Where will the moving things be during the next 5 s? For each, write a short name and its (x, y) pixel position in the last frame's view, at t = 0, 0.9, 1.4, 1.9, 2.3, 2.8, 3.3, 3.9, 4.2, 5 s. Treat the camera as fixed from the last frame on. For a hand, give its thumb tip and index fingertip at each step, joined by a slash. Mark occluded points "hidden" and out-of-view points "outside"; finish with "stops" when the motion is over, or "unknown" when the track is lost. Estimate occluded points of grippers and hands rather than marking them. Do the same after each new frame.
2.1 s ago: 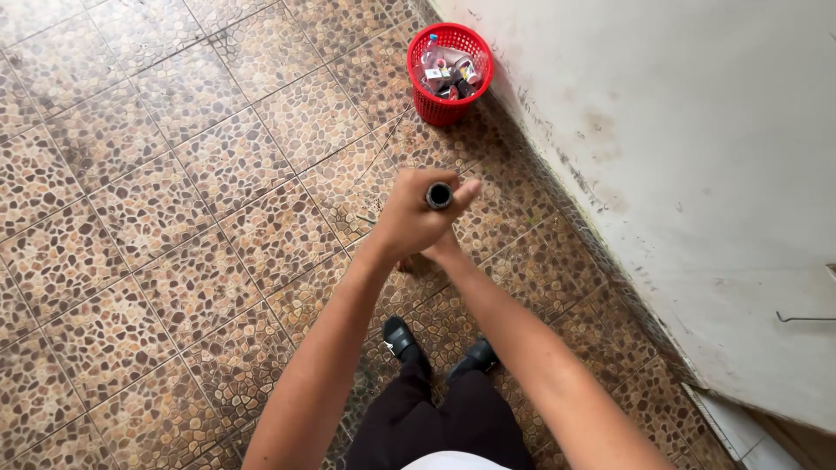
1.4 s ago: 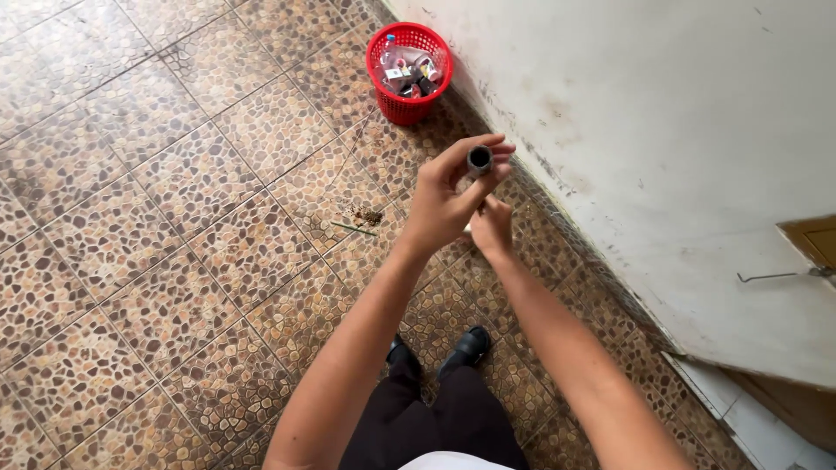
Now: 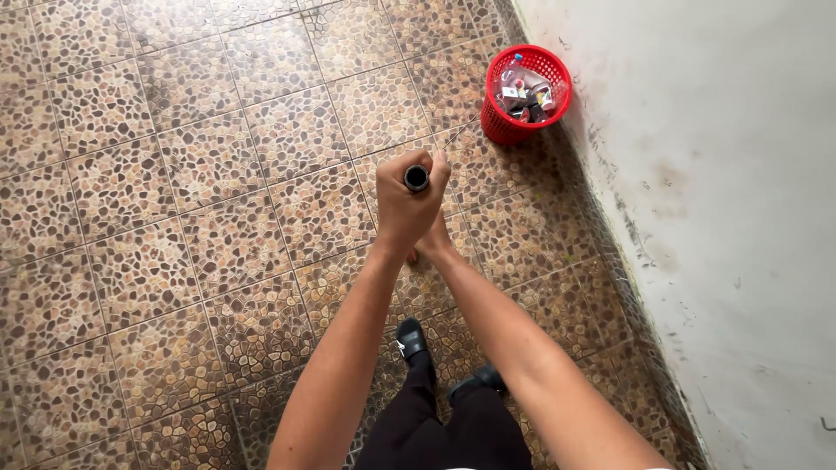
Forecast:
long-handled broom with pink and white head: (415, 178) (483, 200) (526, 202) (538, 193) (586, 208) (597, 227) (543, 236) (469, 248) (445, 258) (487, 293)
left hand: (444, 157)/(433, 188) (525, 179)/(506, 210) (564, 186)/(539, 215) (579, 181)/(556, 205) (643, 200)/(611, 220) (660, 222)/(623, 242) (590, 230)/(563, 250) (503, 249)/(474, 263) (471, 260)/(450, 274) (510, 309)/(474, 310)
right hand: (393, 210)/(400, 197) (488, 234)/(486, 240) (489, 231)/(493, 230) (493, 230)/(496, 224) (516, 236)/(523, 221) (524, 237)/(531, 232) (498, 245)/(508, 238) (480, 246)/(490, 240) (478, 286)/(486, 283) (439, 258)/(444, 261)

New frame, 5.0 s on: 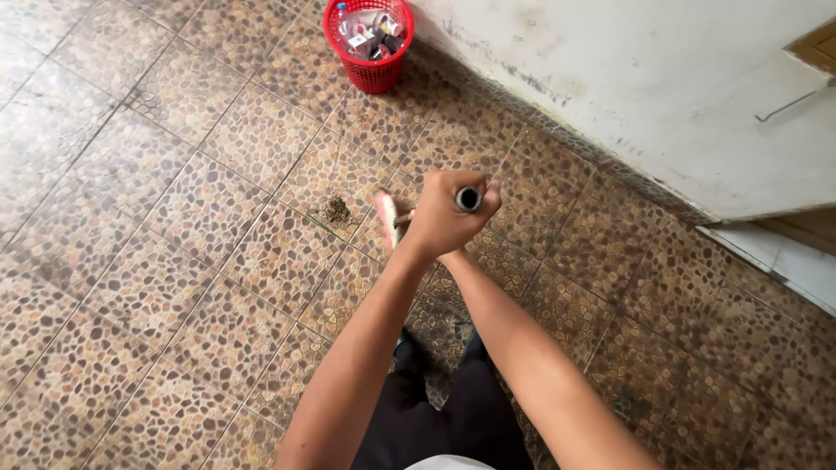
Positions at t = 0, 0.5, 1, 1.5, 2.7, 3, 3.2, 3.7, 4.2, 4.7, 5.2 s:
long-handled broom with pink and white head: (468, 200) (507, 176) (553, 197) (597, 178) (591, 182) (580, 183) (564, 167) (603, 172) (604, 170) (532, 168) (554, 191)
left hand: (497, 186)/(471, 209) (570, 151)/(548, 179) (617, 165)/(603, 196) (673, 152)/(653, 179) (667, 149)/(655, 179) (657, 151)/(643, 174) (629, 134)/(613, 168) (693, 138)/(671, 171) (665, 145)/(656, 173) (602, 134)/(586, 168) (610, 165)/(605, 192)
right hand: (409, 210)/(414, 210) (500, 200)/(497, 197) (558, 208)/(558, 197) (505, 207)/(504, 196) (547, 199)/(549, 192) (490, 213)/(491, 205) (491, 198)/(493, 197) (589, 193)/(589, 202) (540, 196)/(546, 191) (510, 208)/(508, 208) (563, 194)/(562, 188)

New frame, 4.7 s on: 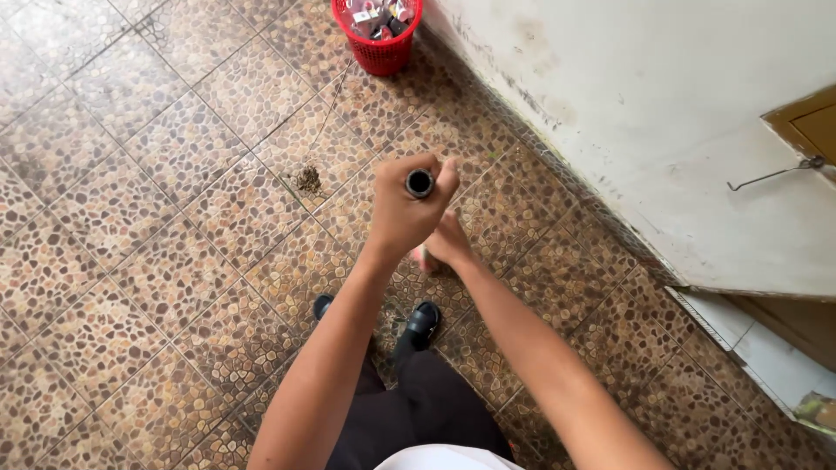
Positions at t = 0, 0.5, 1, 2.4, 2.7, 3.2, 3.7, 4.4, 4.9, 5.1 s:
long-handled broom with pink and white head: (419, 184) (463, 214) (402, 210) (311, 205) (266, 187) (325, 246) (366, 289) (396, 343) (423, 406) (390, 364)
left hand: (453, 163)/(436, 194) (493, 199)/(484, 225) (428, 202)/(422, 223) (299, 201)/(280, 215) (251, 176)/(230, 198) (312, 241)/(302, 259) (363, 290)/(340, 301) (396, 386)/(367, 386) (433, 446)/(409, 449) (400, 403)/(375, 406)
right hand: (413, 220)/(414, 220) (489, 220)/(491, 214) (420, 220)/(422, 222) (340, 230)/(344, 229) (278, 216)/(283, 222) (377, 265)/(385, 246) (392, 284)/(391, 288) (396, 347)/(401, 343) (437, 410)/(442, 399) (397, 367)/(405, 360)

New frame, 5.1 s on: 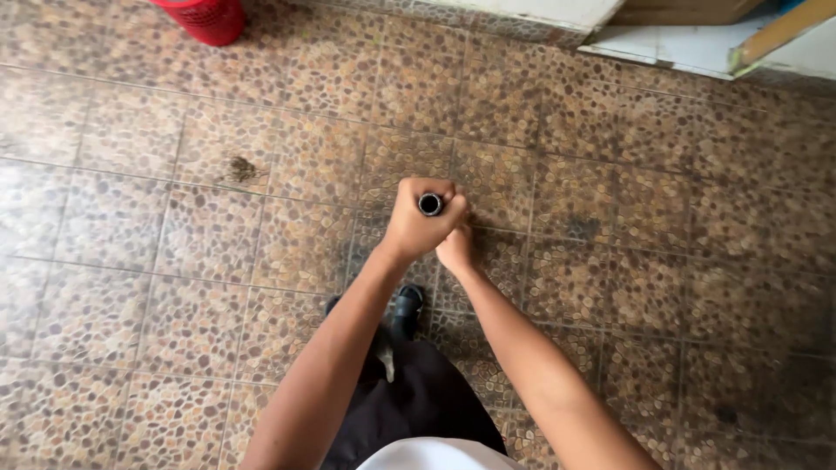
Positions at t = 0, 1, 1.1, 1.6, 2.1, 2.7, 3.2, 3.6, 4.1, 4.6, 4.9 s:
long-handled broom with pink and white head: (430, 205) (376, 279) (356, 272) (312, 246) (358, 283) (409, 334) (413, 352) (427, 387) (407, 397) (390, 409) (332, 396)
left hand: (461, 194)/(444, 212) (380, 280)/(367, 296) (359, 272)/(347, 289) (299, 254)/(276, 271) (363, 296)/(341, 318) (421, 362)/(396, 375) (433, 400)/(409, 416) (443, 426)/(420, 441) (414, 457)/(383, 462) (389, 466)/outside (324, 453)/(298, 460)
right hand: (436, 222)/(438, 212) (418, 269)/(425, 267) (398, 261)/(402, 258) (322, 270)/(328, 268) (389, 309)/(397, 307) (391, 316)/(399, 314) (437, 362)/(440, 365) (417, 373)/(429, 369) (389, 372)/(402, 367) (449, 389)/(448, 388) (381, 375)/(370, 372)

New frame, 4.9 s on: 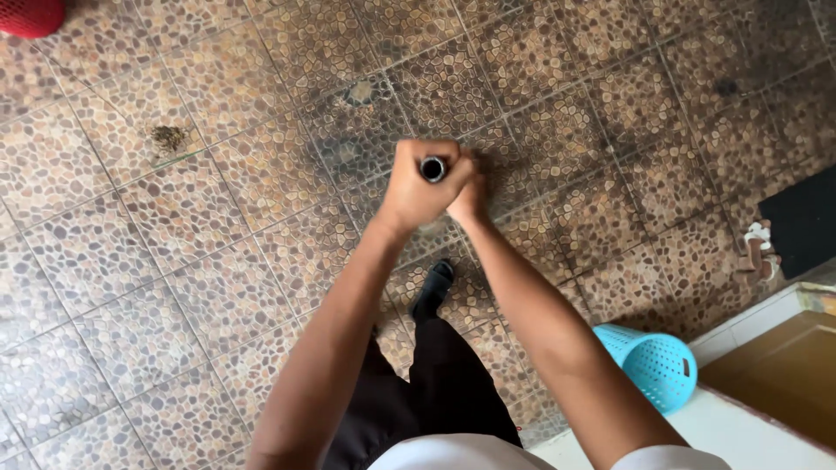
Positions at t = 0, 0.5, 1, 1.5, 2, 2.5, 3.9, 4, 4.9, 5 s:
long-handled broom with pink and white head: (432, 170) (334, 173) (267, 208) (217, 237) (173, 209) (246, 170) (151, 133) (144, 145) (45, 181) (73, 188)
left hand: (467, 163)/(448, 183) (339, 180)/(328, 197) (254, 206)/(250, 240) (192, 241)/(177, 266) (125, 211)/(126, 243) (210, 144)/(219, 176) (86, 80)/(117, 118) (79, 93)/(111, 135) outside outside
right hand: (456, 159)/(444, 164) (296, 187)/(293, 191) (343, 219)/(352, 212) (217, 242)/(220, 245) (236, 216)/(244, 213) (313, 176)/(324, 175) (242, 158)/(259, 164) (235, 170)/(248, 172) (163, 196)/(169, 190) (183, 198)/(189, 189)

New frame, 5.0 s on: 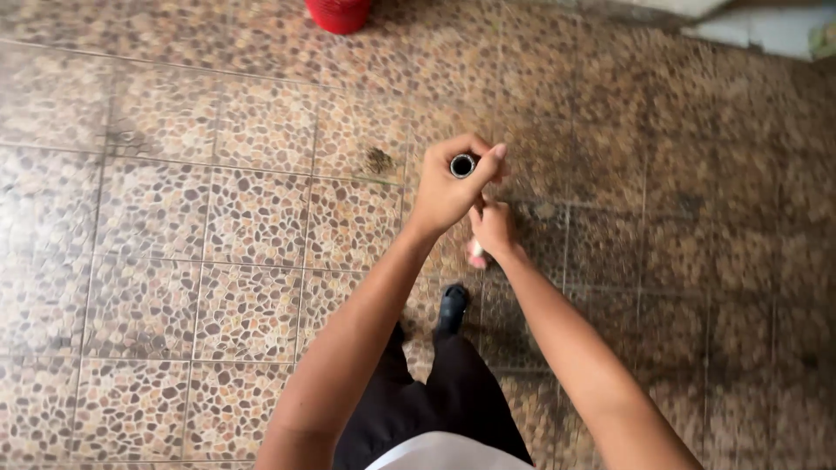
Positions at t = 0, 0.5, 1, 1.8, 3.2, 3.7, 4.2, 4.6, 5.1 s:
long-handled broom with pink and white head: (462, 167) (516, 207) (517, 158) (494, 204) (522, 244) (514, 246) (502, 274) (536, 269) (561, 346)
left hand: (503, 149)/(494, 173) (547, 208)/(523, 225) (559, 158)/(534, 174) (530, 211)/(506, 232) (573, 274)/(550, 287) (585, 283)/(552, 293) (562, 297)/(543, 312) (614, 306)/(580, 317) (640, 396)/(614, 398)
right hand: (471, 203)/(475, 198) (490, 252)/(490, 259) (480, 214)/(485, 216) (464, 246)/(466, 254) (481, 271)/(488, 272) (486, 275)/(489, 274) (503, 299)/(504, 294) (503, 292)/(507, 286) (560, 359)/(561, 357)

